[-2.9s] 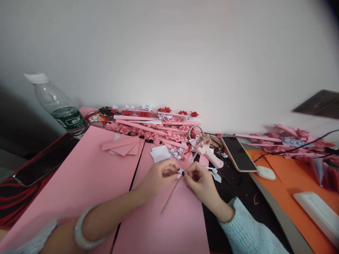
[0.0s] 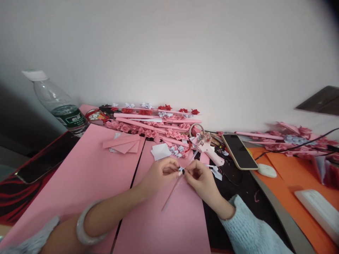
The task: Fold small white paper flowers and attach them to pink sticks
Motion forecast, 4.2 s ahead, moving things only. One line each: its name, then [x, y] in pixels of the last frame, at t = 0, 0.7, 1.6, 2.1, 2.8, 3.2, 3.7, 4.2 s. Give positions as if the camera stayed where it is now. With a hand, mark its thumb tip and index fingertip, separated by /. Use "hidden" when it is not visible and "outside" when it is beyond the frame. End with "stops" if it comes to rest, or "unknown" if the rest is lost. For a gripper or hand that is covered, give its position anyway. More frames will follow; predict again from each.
left hand: [180, 174]/[179, 169] [181, 173]/[179, 169] [181, 173]/[179, 169] [182, 171]/[179, 168] [178, 167]/[176, 164] stops
right hand: [185, 172]/[188, 174] [185, 171]/[188, 174] [185, 171]/[185, 172] [190, 165]/[186, 169] [186, 168]/[189, 169] [189, 166]/[185, 169] [190, 167]/[183, 165] [190, 168]/[183, 164]

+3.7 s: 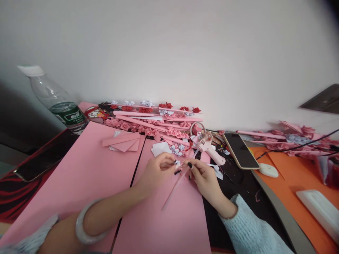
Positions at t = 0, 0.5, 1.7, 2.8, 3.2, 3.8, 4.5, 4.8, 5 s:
right hand: [191, 166]/[184, 163] [191, 167]/[183, 162] [189, 167]/[184, 168] [192, 163]/[188, 181] [184, 172]/[187, 178] [191, 165]/[195, 174] [193, 163]/[195, 178] [189, 165]/[191, 174] [184, 170]/[188, 172]

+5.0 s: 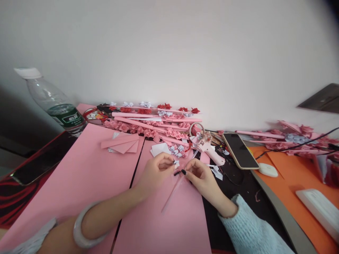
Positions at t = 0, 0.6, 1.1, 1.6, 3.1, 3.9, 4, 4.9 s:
left hand: [178, 166]/[175, 163] [178, 167]/[175, 164] [181, 172]/[178, 167] [179, 168]/[177, 165] [160, 152]/[164, 144] [166, 159]/[167, 146] [166, 158]/[167, 147] [177, 174]/[191, 165]
right hand: [184, 171]/[187, 173] [193, 162]/[197, 177] [187, 171]/[184, 169] [188, 169]/[183, 165] [199, 163]/[191, 157] [207, 156]/[205, 159] [208, 155]/[205, 156] [202, 179]/[192, 191]

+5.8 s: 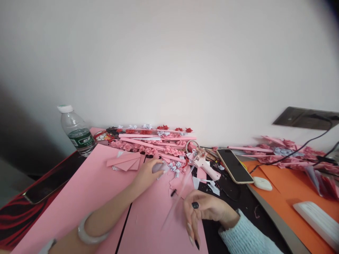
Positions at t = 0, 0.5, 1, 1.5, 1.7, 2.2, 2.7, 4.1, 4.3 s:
white paper square: hidden [176, 177] [180, 177] [178, 180] [179, 183] [182, 177] [188, 170] [174, 176] [177, 185]
white paper square: [159, 168] [175, 177] [179, 177] [177, 180] [177, 184] [173, 183] [167, 161] [165, 165] [165, 165]
left hand: [163, 169]/[163, 165] [170, 179]/[175, 182] [176, 184]/[176, 164] [176, 182]/[176, 187] [177, 185]/[176, 189] [174, 179]/[173, 187] [158, 161]/[159, 165] [172, 178]/[171, 181] [175, 187]/[175, 189]
right hand: [195, 205]/[190, 222] [188, 179]/[179, 193] [186, 177]/[187, 185] [184, 178]/[187, 189] [182, 182]/[189, 187] [186, 176]/[188, 189] [192, 173]/[192, 183] [190, 174]/[188, 181] [184, 180]/[180, 177]

